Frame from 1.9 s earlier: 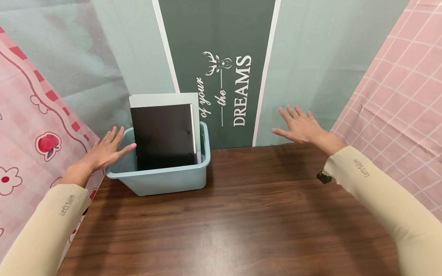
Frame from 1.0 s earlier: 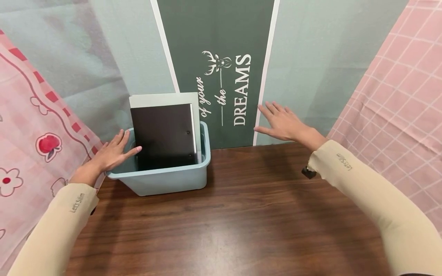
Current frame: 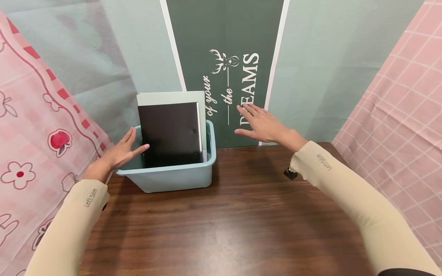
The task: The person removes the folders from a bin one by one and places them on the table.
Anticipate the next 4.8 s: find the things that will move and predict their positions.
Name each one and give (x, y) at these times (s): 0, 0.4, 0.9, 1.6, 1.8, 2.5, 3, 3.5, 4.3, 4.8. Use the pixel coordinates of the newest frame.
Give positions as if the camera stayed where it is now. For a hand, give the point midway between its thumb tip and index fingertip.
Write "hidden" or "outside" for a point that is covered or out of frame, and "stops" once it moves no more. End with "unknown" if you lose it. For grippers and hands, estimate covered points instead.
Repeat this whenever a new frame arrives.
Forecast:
right hand: (241, 118) (232, 118) (217, 119) (203, 118) (200, 118) (192, 122) (187, 117) (183, 120) (188, 128) (193, 125)

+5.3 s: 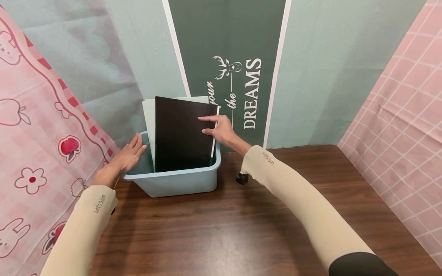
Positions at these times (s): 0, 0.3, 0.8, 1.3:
black folder: (184, 136) (188, 130) (192, 125) (197, 117)
right hand: (204, 124) (208, 120) (215, 114) (223, 108)

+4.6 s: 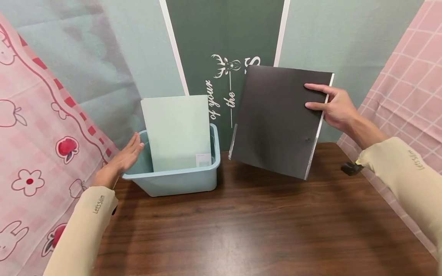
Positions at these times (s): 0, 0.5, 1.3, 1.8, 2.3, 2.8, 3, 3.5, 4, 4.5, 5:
black folder: (280, 120) (296, 128) (316, 141) (324, 153) (329, 160) (334, 164) (335, 164) (334, 166) (334, 170) (332, 172) (331, 175)
right hand: (312, 95) (325, 101) (338, 115) (341, 124) (342, 134) (345, 137) (345, 139) (344, 145) (344, 150) (342, 154) (340, 157)

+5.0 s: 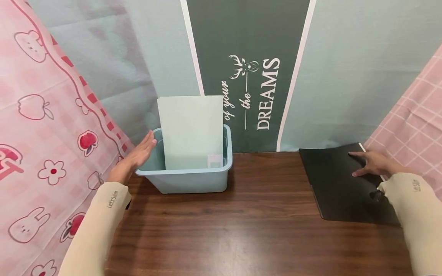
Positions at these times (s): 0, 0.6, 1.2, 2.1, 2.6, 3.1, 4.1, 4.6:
right hand: (360, 166) (362, 168) (362, 166) (356, 158) (347, 150) (334, 145) (308, 137) (292, 135)

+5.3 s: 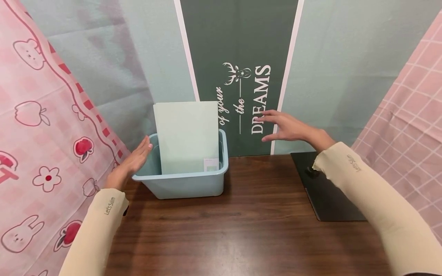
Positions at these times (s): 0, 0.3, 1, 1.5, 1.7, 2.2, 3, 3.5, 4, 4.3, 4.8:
right hand: (265, 131) (257, 128) (247, 125) (239, 122) (236, 121) (230, 118) (220, 120) (215, 121) (207, 123) (204, 124) (205, 126)

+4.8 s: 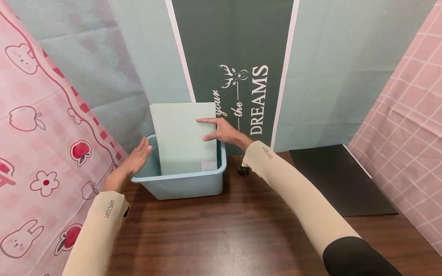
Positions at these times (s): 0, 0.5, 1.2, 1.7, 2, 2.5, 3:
pale green folder: (186, 140) (187, 140) (187, 132) (190, 126) (193, 119) (196, 116) (200, 111)
right hand: (203, 130) (204, 129) (208, 120) (212, 114) (216, 108) (221, 105) (225, 100)

